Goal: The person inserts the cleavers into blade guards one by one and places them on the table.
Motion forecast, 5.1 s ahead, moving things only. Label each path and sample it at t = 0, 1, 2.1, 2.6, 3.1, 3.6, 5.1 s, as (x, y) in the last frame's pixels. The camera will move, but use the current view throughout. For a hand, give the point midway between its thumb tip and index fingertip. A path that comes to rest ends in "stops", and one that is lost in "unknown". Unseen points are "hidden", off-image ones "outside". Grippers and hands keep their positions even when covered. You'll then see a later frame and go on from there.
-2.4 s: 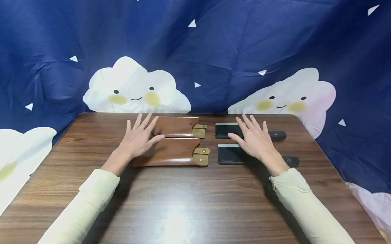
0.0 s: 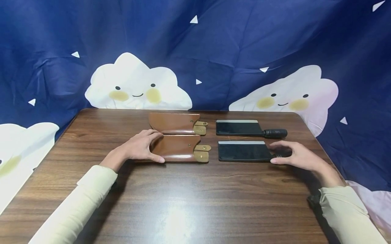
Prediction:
brown leather blade guard: (170, 148) (171, 149) (170, 137) (171, 136) (172, 137) (172, 137) (178, 134)
black cleaver: (256, 152) (257, 151) (252, 143) (251, 140) (244, 140) (239, 138) (226, 137)
left hand: (168, 146) (168, 149) (167, 139) (167, 139) (169, 139) (168, 139) (175, 136)
right hand: (274, 153) (278, 157) (276, 147) (274, 145) (267, 145) (261, 143) (246, 141)

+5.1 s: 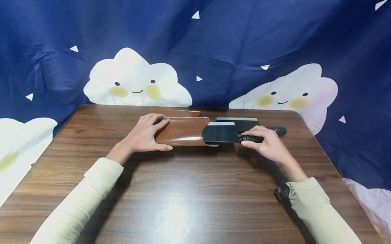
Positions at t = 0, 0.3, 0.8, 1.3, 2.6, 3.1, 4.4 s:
brown leather blade guard: (178, 131) (179, 131) (180, 131) (182, 130) (185, 129) (190, 129) (192, 131)
black cleaver: (226, 134) (224, 134) (222, 133) (219, 133) (215, 132) (219, 136) (220, 137)
left hand: (175, 134) (175, 133) (176, 133) (177, 132) (181, 131) (186, 131) (187, 132)
right hand: (246, 139) (243, 139) (240, 138) (237, 137) (230, 136) (224, 136) (220, 138)

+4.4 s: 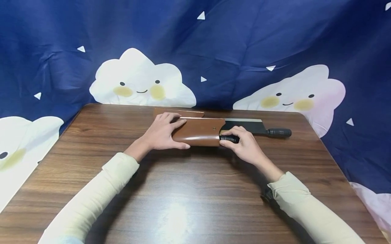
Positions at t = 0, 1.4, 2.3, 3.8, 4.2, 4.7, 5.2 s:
brown leather blade guard: (195, 131) (194, 146) stops
black cleaver: (224, 138) (222, 151) (222, 152) (224, 155) stops
left hand: (191, 133) (192, 147) (191, 147) (189, 120) stops
right hand: (224, 139) (223, 153) (223, 153) (264, 126) (267, 127) (270, 131) (271, 131)

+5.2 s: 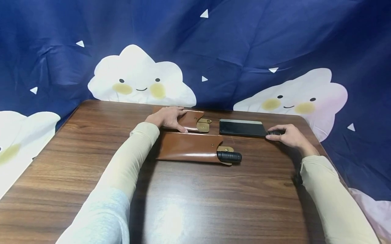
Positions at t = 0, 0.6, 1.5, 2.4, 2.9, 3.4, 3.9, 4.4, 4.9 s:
black cleaver: (253, 129) (254, 129) (252, 127) (248, 124) (243, 124) (239, 125) (234, 126) (229, 126) (225, 126)
right hand: (271, 133) (271, 134) (272, 131) (270, 128) (265, 128) (260, 129) (256, 130) (251, 130) (247, 130)

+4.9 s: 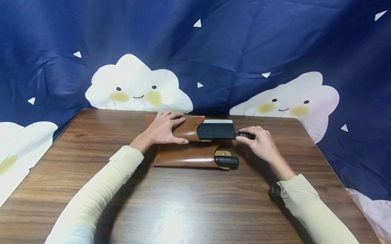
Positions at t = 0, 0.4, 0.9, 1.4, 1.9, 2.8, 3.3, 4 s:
brown leather blade guard: (178, 127) (180, 128) (182, 127) (187, 127) (187, 127) (189, 126) (189, 127) (189, 124)
black cleaver: (221, 130) (219, 129) (216, 130) (213, 129) stops
left hand: (191, 130) (193, 129) (195, 128) (200, 128) (201, 128) (203, 128) (203, 129) (202, 126)
right hand: (243, 134) (240, 133) (237, 134) (229, 133) (229, 134) (228, 131) stops

